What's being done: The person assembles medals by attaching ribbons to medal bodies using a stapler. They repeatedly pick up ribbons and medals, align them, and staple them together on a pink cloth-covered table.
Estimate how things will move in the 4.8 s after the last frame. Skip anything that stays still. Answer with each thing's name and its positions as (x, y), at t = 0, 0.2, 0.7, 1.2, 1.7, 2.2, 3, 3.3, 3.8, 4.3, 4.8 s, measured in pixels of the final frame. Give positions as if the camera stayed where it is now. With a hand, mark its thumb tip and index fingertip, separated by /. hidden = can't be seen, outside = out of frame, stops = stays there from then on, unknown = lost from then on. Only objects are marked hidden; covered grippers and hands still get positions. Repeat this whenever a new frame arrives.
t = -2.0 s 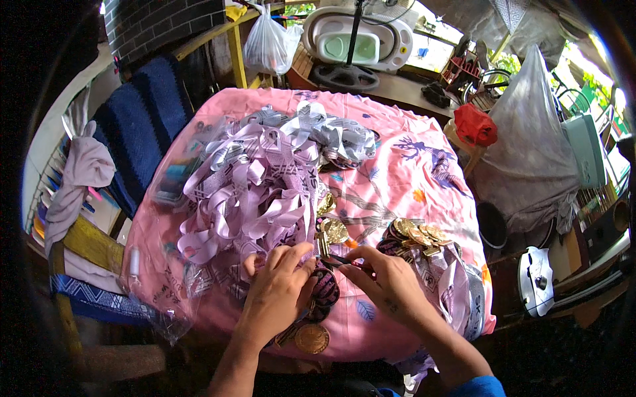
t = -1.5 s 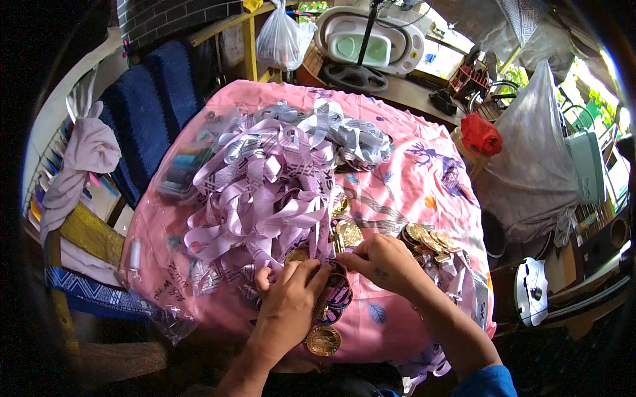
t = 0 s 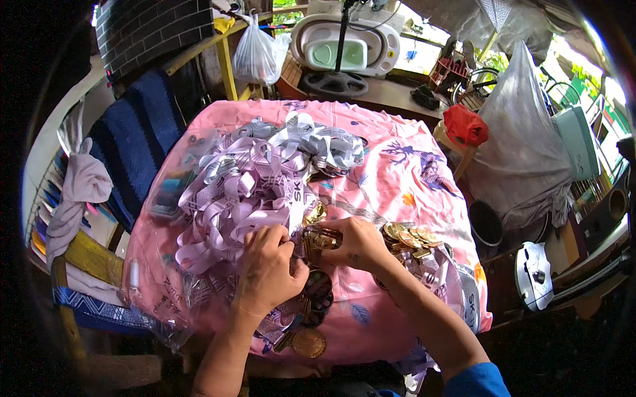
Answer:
red-handled thread snips: (324, 233) (327, 235) hidden hidden hidden hidden (312, 313) (313, 314) hidden hidden hidden
bunch of gold medals with lilac ribbons: (312, 268) (312, 268) (319, 289) (316, 301) (315, 300) (317, 299) (315, 301) (315, 300) (320, 296) (320, 296) (325, 296)
left hand: (297, 259)/(293, 252) (294, 256)/(290, 250) (303, 288)/(305, 289) (292, 321)/(296, 318) (293, 322)/(293, 314) (305, 296)/(293, 295) (294, 319)/(283, 322) (295, 320)/(283, 319) (298, 296)/(271, 268) (296, 303)/(269, 271) (311, 276)/(303, 276)
right hand: (325, 255)/(326, 225) (329, 254)/(330, 233) (354, 313)/(353, 299) (327, 310)/(344, 318) (335, 300)/(340, 307) (340, 320)/(339, 301) (322, 315)/(330, 326) (322, 316)/(326, 321) (331, 291)/(339, 304) (330, 293)/(335, 301) (342, 281)/(348, 287)

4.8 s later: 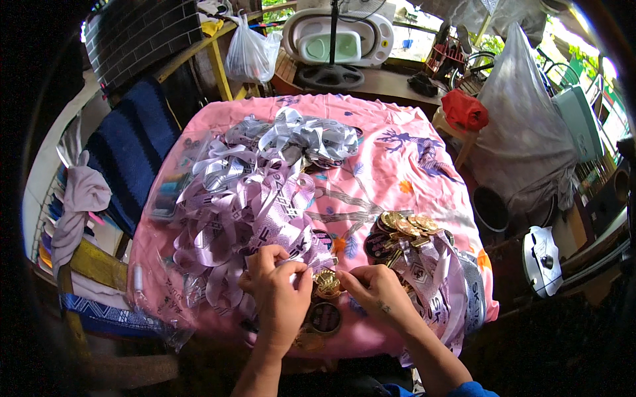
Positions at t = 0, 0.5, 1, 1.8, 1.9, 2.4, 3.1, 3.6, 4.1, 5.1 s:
red-handled thread snips: hidden hidden hidden (341, 249) (356, 238) (322, 267) hidden hidden hidden (352, 201)
bunch of gold medals with lilac ribbons: (323, 292) (319, 293) (320, 292) (318, 290) (318, 291) (304, 300) (297, 303) (289, 296) (327, 268) (319, 223)
left hand: (308, 272)/(300, 273) (301, 276)/(295, 277) (302, 277)/(295, 276) (296, 280)/(289, 280) (300, 280)/(294, 281) (285, 304)/(272, 291) (297, 337)/(283, 248) (258, 283)/(278, 228) (307, 290)/(325, 198) (293, 248)/(288, 222)
right hand: (339, 276)/(347, 282) (329, 275)/(334, 292) (323, 271)/(323, 289) (328, 264)/(340, 250) (338, 255)/(356, 251) (311, 287)/(315, 264) (299, 345)/(310, 289) (286, 329)/(298, 270) (327, 295)/(342, 236) (333, 229)/(337, 208)

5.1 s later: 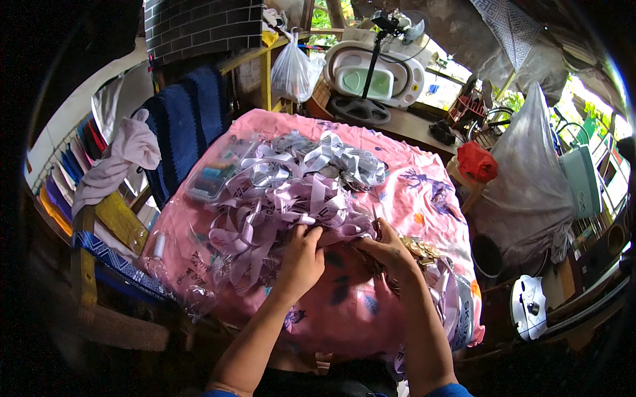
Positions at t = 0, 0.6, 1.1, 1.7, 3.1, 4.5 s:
bunch of gold medals with lilac ribbons: (346, 233) (354, 238) (346, 240) (339, 243) (413, 246) (434, 296)
left hand: (319, 250)/(320, 227) (328, 240)/(337, 230) (318, 238)/(325, 228) (311, 248)/(316, 236) (336, 254)/(338, 159) (460, 375)/(470, 353)
right hand: (358, 240)/(361, 224) (361, 232)/(365, 219) (351, 233)/(358, 217) (344, 256)/(354, 224) (423, 254)/(412, 205) (467, 284)/(457, 269)

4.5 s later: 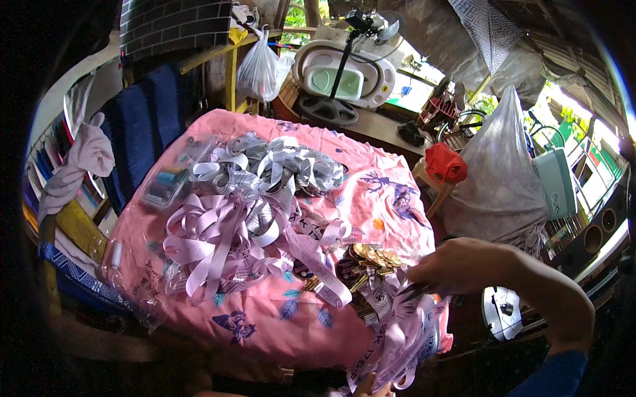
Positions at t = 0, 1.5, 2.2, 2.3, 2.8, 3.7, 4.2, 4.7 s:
red-handled thread snips: hidden (423, 184) (508, 218) hidden hidden hidden (396, 232) (396, 232)
bunch of gold medals with lilac ribbons: (399, 308) (383, 274) stops
pile of lilac ribbons: (219, 236) (219, 236) (222, 207) (217, 205) (220, 217) stops
left hand: (430, 388)/(439, 366) (317, 303)/(321, 280) (211, 179)/(215, 167) (204, 172)/(206, 161) (221, 150)/(231, 123) (384, 324)/(376, 290) (226, 327)/(221, 324) (177, 299)/(155, 273)
right hand: (435, 297)/(423, 281) (394, 204)/(401, 202) (485, 223)/(485, 225) (478, 267)/(477, 273) (448, 349)/(454, 347) (405, 224)/(417, 222) (411, 240)/(412, 229) (460, 322)/(461, 316)

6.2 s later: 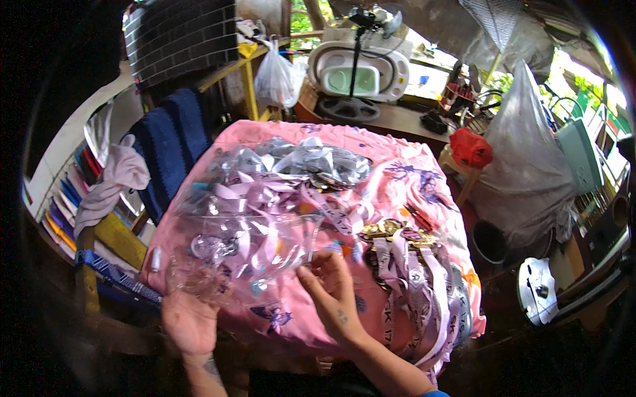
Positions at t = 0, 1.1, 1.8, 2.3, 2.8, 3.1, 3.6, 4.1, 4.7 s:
clear plastic bag: (243, 254) (313, 236) stops
small stack of gold medals with ribbons: hidden hidden (385, 219) (397, 178) (331, 245) (334, 239) (355, 261) (368, 257) (385, 252)
left hand: (167, 294)/(175, 252) (372, 241)/(369, 232) (386, 217)/(376, 208) (360, 154)/(410, 162) (343, 251)/(337, 167) (313, 209)/(340, 197) (360, 254)/(365, 243) (91, 309)/(105, 241) (389, 251)/(387, 227)
right hand: (297, 273)/(309, 259) (415, 253)/(431, 241) (415, 230)/(424, 220) (400, 174)/(412, 171) (387, 229)/(400, 217) (409, 206)/(410, 209) (401, 235)/(400, 232) (407, 244)/(409, 234) (441, 240)/(429, 226)

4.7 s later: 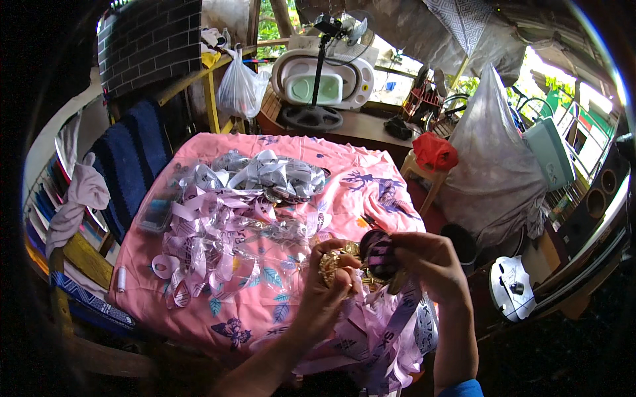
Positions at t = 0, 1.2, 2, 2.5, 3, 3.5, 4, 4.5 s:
small stack of gold medals with ribbons: (338, 268) (316, 290) (314, 294) (231, 310) (274, 317) (304, 320) (322, 314) (410, 317)
left hand: (340, 268)/(340, 242) (285, 273)/(318, 260) (293, 291)/(321, 274) (227, 341)/(209, 259) (82, 358)/(64, 332) (310, 314)/(304, 294) (315, 319)/(306, 287) (422, 320)/(410, 276)
right hand: (398, 253)/(385, 239) (350, 297)/(349, 279) (337, 300)/(323, 285) (337, 376)/(327, 367) (331, 248)/(350, 243) (335, 237)/(352, 219) (335, 327)/(348, 299) (387, 324)/(378, 308)

